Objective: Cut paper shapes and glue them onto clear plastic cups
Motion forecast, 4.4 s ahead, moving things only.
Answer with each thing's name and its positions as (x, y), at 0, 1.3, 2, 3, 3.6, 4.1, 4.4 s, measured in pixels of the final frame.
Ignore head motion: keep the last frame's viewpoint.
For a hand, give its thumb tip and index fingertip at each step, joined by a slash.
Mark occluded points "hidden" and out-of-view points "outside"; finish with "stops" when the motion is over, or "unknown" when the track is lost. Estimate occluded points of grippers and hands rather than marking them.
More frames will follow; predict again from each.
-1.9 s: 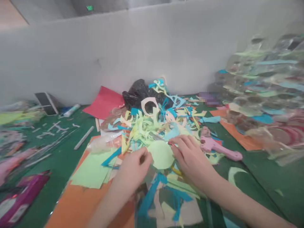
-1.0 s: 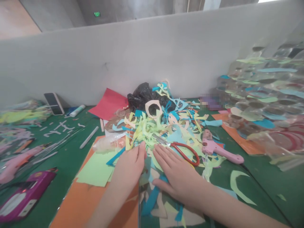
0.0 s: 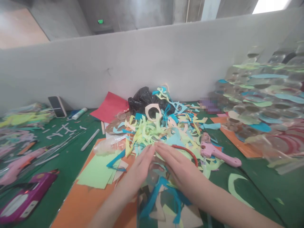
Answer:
light green paper circle on clear plastic cup: (155, 160) (139, 138) (132, 136) (135, 136) (149, 139) (149, 139) (151, 143)
scissors with red and yellow handles: (181, 151) (175, 148) (180, 142) (188, 157) (193, 169) (191, 169) (190, 169)
left hand: (153, 146)/(160, 145) (142, 139)/(135, 129) (135, 136)/(128, 129) (137, 136)/(129, 128) (153, 144)/(146, 132) (153, 145)/(149, 136) (154, 147)/(151, 135)
right hand: (168, 161)/(154, 149) (179, 154)/(173, 147) (188, 147)/(183, 141) (183, 163)/(179, 165) (182, 171)/(183, 173) (176, 172)/(187, 173) (180, 171)/(185, 172)

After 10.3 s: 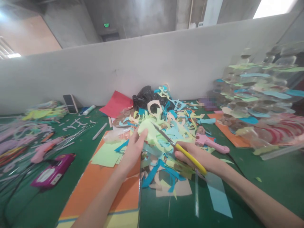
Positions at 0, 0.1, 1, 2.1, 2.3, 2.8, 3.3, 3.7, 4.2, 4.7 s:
light green paper circle on clear plastic cup: hidden (149, 131) (151, 132) (153, 138) (154, 137) (150, 135) (158, 143) (167, 148) (168, 150) (170, 151)
scissors with red and yellow handles: (177, 147) (178, 147) (179, 145) (178, 147) (180, 142) (174, 140) stops
right hand: (170, 155)/(182, 157) (171, 155)/(182, 157) (171, 152)/(181, 154) (169, 153)/(184, 155) (170, 146)/(185, 151) (175, 144)/(175, 139) (166, 152)/(166, 131) (168, 157)/(167, 142) (170, 158)/(168, 145) (176, 152)/(169, 146)

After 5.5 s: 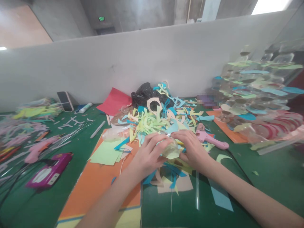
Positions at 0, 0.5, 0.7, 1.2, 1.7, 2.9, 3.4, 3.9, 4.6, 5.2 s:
light green paper circle on clear plastic cup: (171, 149) (173, 151) (173, 151) (173, 151) (174, 150) (179, 156) (174, 148) (174, 147) (171, 145) (166, 147)
left hand: (165, 150)/(172, 141) (165, 151)/(173, 141) (164, 152)/(174, 141) (163, 152)/(175, 143) (165, 152)/(175, 144) (168, 157)/(177, 147) (161, 149)/(174, 140) (161, 149)/(174, 140) (168, 145)/(167, 137) (164, 144)/(164, 140)
right hand: (175, 146)/(171, 139) (172, 151)/(168, 142) (176, 148)/(167, 142) (180, 149)/(167, 142) (181, 146)/(166, 140) (173, 151)/(168, 145) (180, 148)/(169, 137) (185, 146)/(169, 137) (173, 141)/(168, 136) (170, 142)/(167, 142)

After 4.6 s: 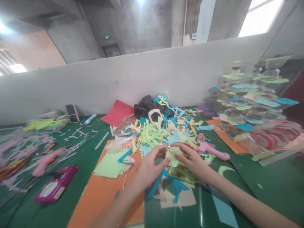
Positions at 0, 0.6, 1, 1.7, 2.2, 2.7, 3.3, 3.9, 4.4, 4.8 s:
light green paper circle on clear plastic cup: (173, 156) (168, 159) (169, 160) (169, 158) (169, 158) (170, 161) stops
left hand: (169, 157)/(168, 149) (166, 156)/(166, 152) (164, 152)/(163, 158) (163, 149)/(162, 158) (163, 156)/(163, 156) (165, 155)/(163, 161) (164, 157)/(165, 160) (163, 157)/(163, 160) (166, 154)/(165, 159) (165, 155)/(164, 160)
right hand: (174, 153)/(169, 148) (172, 154)/(169, 153) (170, 155)/(169, 155) (171, 153)/(171, 155) (172, 154)/(171, 155) (169, 156)/(169, 156) (171, 155)/(171, 157) (171, 155)/(172, 158) (171, 154)/(172, 157) (170, 153)/(169, 157)

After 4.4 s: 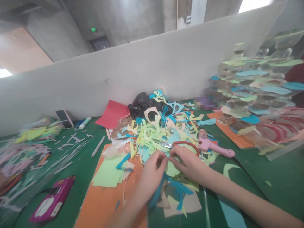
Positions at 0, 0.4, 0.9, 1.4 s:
light green paper circle on clear plastic cup: (172, 167) (173, 167) (170, 163) (166, 159)
left hand: (166, 158)/(166, 163) (166, 159)/(165, 165) (163, 160)/(166, 165) (165, 164)/(162, 149)
right hand: (172, 157)/(173, 160) (172, 156)/(171, 160) (173, 159)/(174, 161) (179, 165)/(178, 172)

